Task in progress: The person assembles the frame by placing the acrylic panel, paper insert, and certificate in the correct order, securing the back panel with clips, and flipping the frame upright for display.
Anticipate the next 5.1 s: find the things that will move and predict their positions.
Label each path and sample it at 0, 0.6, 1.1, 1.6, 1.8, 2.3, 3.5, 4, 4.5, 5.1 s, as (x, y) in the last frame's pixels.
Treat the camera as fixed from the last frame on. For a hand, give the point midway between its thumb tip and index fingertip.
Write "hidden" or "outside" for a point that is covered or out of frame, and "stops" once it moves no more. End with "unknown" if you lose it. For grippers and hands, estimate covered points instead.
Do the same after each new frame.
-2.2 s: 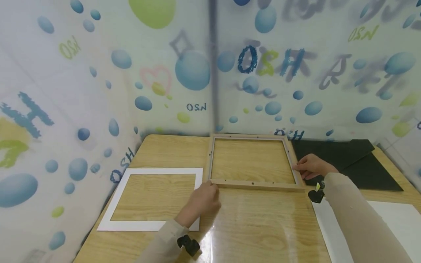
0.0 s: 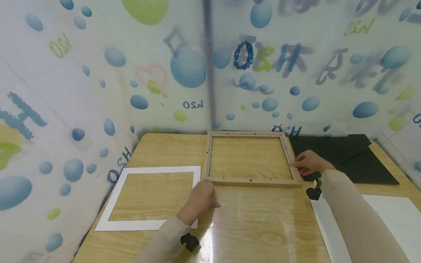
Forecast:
clear acrylic panel: (261, 220) (260, 221) (258, 220) (257, 219) (255, 217) hidden (242, 193) (241, 176) (240, 161) (246, 156)
left hand: (212, 202) (212, 201) (210, 197) (208, 197) (206, 196) unknown

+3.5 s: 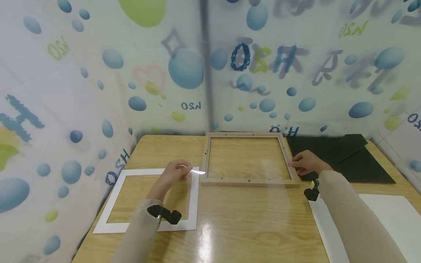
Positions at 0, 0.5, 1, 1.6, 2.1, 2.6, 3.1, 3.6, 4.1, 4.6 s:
clear acrylic panel: (241, 193) (239, 177) (238, 161) (243, 157) (247, 157) stops
left hand: (187, 168) (186, 149) (187, 136) (196, 131) (203, 134) stops

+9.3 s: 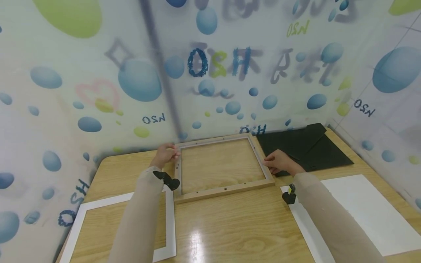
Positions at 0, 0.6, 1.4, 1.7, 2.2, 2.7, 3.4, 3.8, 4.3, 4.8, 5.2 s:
left hand: (173, 150) (175, 149) (175, 149) (176, 149) (176, 150) (176, 151) (176, 154) (177, 153) (176, 153) (162, 155) (147, 161)

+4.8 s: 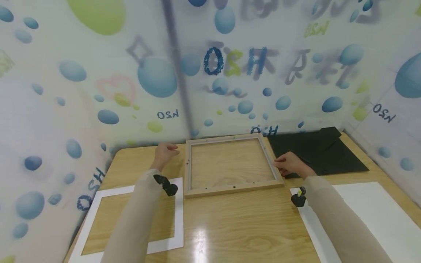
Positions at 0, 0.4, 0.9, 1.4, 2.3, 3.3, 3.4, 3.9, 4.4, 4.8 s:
white paper mat insert: (133, 216) (133, 216) (133, 216) (133, 216) (133, 216) (136, 215) (136, 214) (134, 211) (133, 207) (127, 189)
left hand: (174, 150) (159, 155) (133, 168) (109, 183) (85, 210) (86, 208) (85, 207) (78, 199) (73, 190) (64, 174)

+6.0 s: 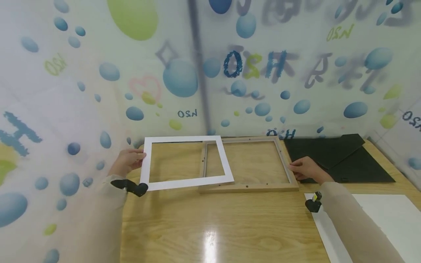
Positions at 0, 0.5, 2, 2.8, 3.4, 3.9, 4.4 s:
white paper mat insert: (185, 161) (205, 162) (234, 160) (245, 160) (245, 162) (245, 162) hidden
left hand: (143, 154) (162, 154) (192, 150) (203, 150) stops

